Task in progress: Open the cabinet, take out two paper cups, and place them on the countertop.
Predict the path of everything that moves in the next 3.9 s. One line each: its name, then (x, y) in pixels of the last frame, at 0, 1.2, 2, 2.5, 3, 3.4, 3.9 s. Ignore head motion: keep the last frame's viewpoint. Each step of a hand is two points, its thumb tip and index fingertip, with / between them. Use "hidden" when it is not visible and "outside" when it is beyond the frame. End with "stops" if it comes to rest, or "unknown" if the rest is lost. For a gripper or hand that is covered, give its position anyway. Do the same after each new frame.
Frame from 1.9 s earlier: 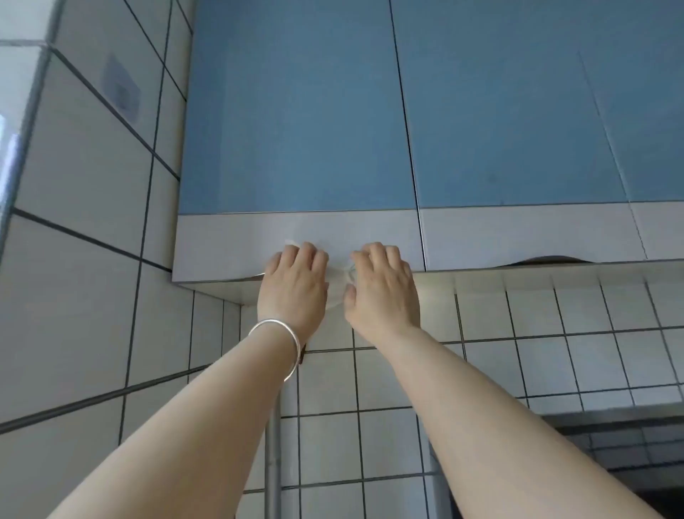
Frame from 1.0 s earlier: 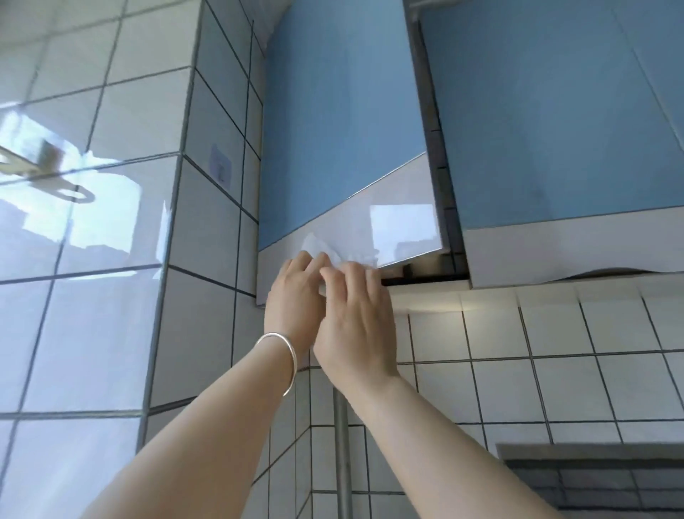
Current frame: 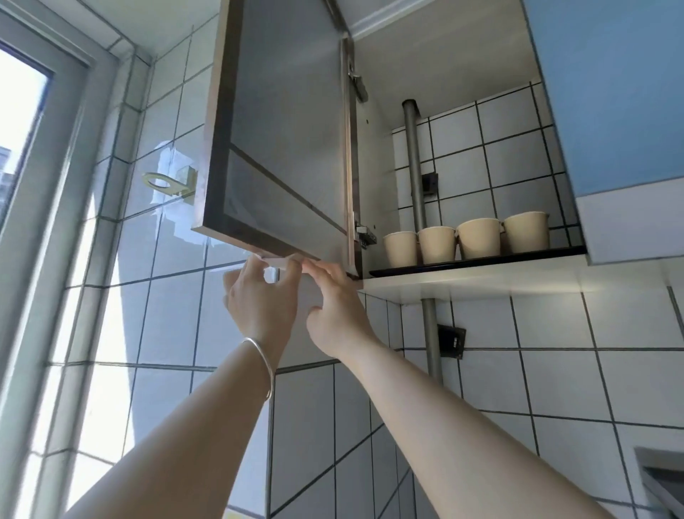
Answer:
blue cabinet door: (283, 128) (322, 144) stops
brown paper cup: (479, 239) (483, 237) (462, 209) hidden hidden hidden hidden
brown paper cup: (527, 233) (520, 232) (521, 207) (402, 431) hidden hidden hidden
left hand: (295, 255)/(285, 265) (490, 240)/(460, 231) (501, 183)/(452, 195) unknown
right hand: (316, 306)/(298, 256) (499, 240)/(537, 227) (483, 198)/(491, 201) (335, 386)/(320, 383) unknown

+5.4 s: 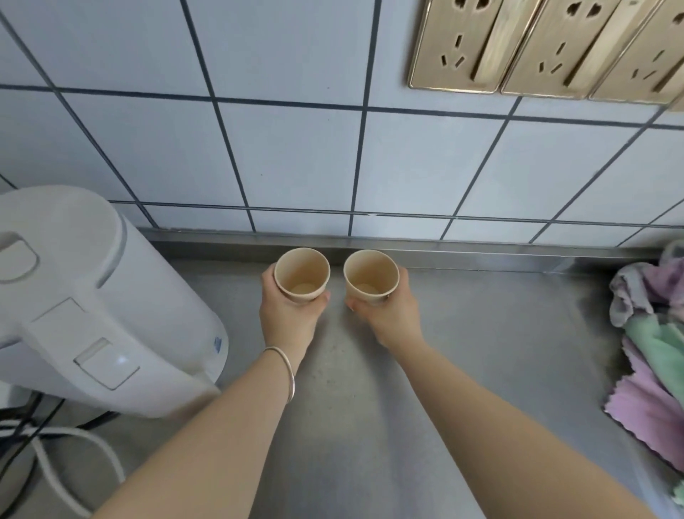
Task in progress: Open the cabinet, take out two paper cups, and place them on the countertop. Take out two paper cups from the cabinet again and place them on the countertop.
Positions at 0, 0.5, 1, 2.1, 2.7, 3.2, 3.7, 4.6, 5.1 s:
left hand: (330, 290)/(289, 262) (304, 324)/(273, 310) (404, 404)/(408, 390) unknown
right hand: (348, 298)/(378, 267) (380, 315)/(394, 306) (530, 458)/(523, 442) unknown

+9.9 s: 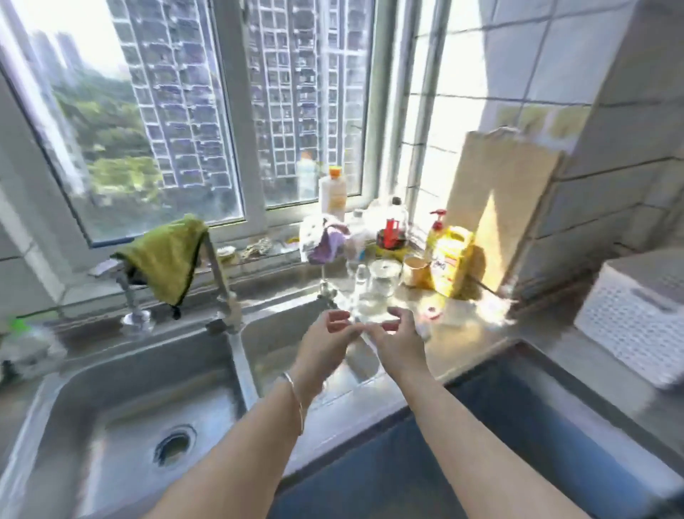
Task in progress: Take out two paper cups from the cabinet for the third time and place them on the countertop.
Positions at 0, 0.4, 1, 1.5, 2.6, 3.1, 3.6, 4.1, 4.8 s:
brown paper cup: hidden outside outside outside outside outside outside (580, 95) outside
brown paper cup: hidden outside outside outside outside outside outside (597, 103) outside
left hand: (363, 325)/(352, 317) (585, 198)/(580, 192) outside outside outside outside outside (596, 77)/(548, 76) outside
right hand: (367, 320)/(383, 307) (603, 194)/(609, 192) outside outside outside outside outside (569, 101)/(590, 95) outside

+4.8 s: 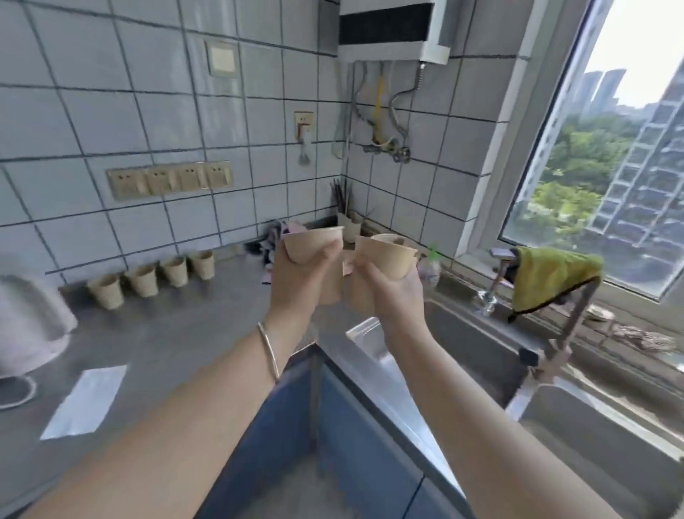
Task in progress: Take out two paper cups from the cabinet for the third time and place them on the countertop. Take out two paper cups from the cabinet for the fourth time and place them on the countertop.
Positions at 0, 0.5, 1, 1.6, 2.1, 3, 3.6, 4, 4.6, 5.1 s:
brown paper cup: (315, 262) (134, 277) (92, 290) (105, 298) (106, 304) stops
brown paper cup: (381, 272) (209, 268) (149, 288) (150, 286) (146, 293) stops
left hand: (344, 240)/(322, 238) (155, 253)/(135, 259) (107, 269)/(103, 284) (125, 295)/(97, 296) (126, 303)/(93, 303) (157, 310)/(158, 305) (377, 337)/(385, 337) outside unknown
right hand: (354, 258)/(372, 255) (178, 258)/(194, 258) (121, 278)/(140, 280) (137, 296)/(150, 277) (133, 303)/(147, 285) (191, 301)/(191, 299) (395, 339)/(397, 335) outside unknown

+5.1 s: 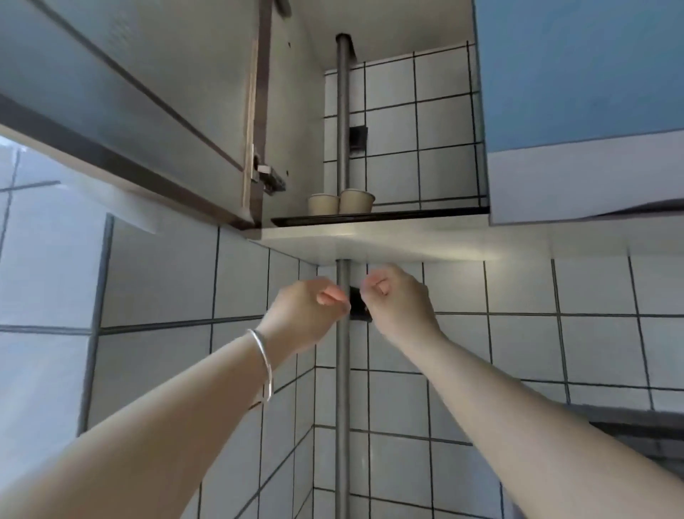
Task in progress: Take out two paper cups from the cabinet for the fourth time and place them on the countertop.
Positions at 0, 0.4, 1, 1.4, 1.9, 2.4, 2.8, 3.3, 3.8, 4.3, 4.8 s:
brown paper cup: (323, 204) (323, 206) (324, 208) (326, 205) (319, 173) (271, 251) outside hidden hidden hidden hidden
brown paper cup: (356, 202) (356, 202) (354, 204) (355, 202) (359, 175) (321, 253) (185, 514) hidden hidden hidden hidden
left hand: (347, 299)/(353, 299) (345, 181)/(346, 182) (336, 200)/(319, 187) (339, 185)/(322, 194) (341, 137)/(311, 143) (295, 207)/(276, 216) (113, 495)/(83, 508) unknown
right hand: (367, 282)/(361, 280) (360, 168)/(361, 162) (352, 195)/(368, 191) (344, 183)/(356, 195) (348, 144)/(371, 153) (308, 215)/(327, 220) (156, 474)/(177, 462) unknown

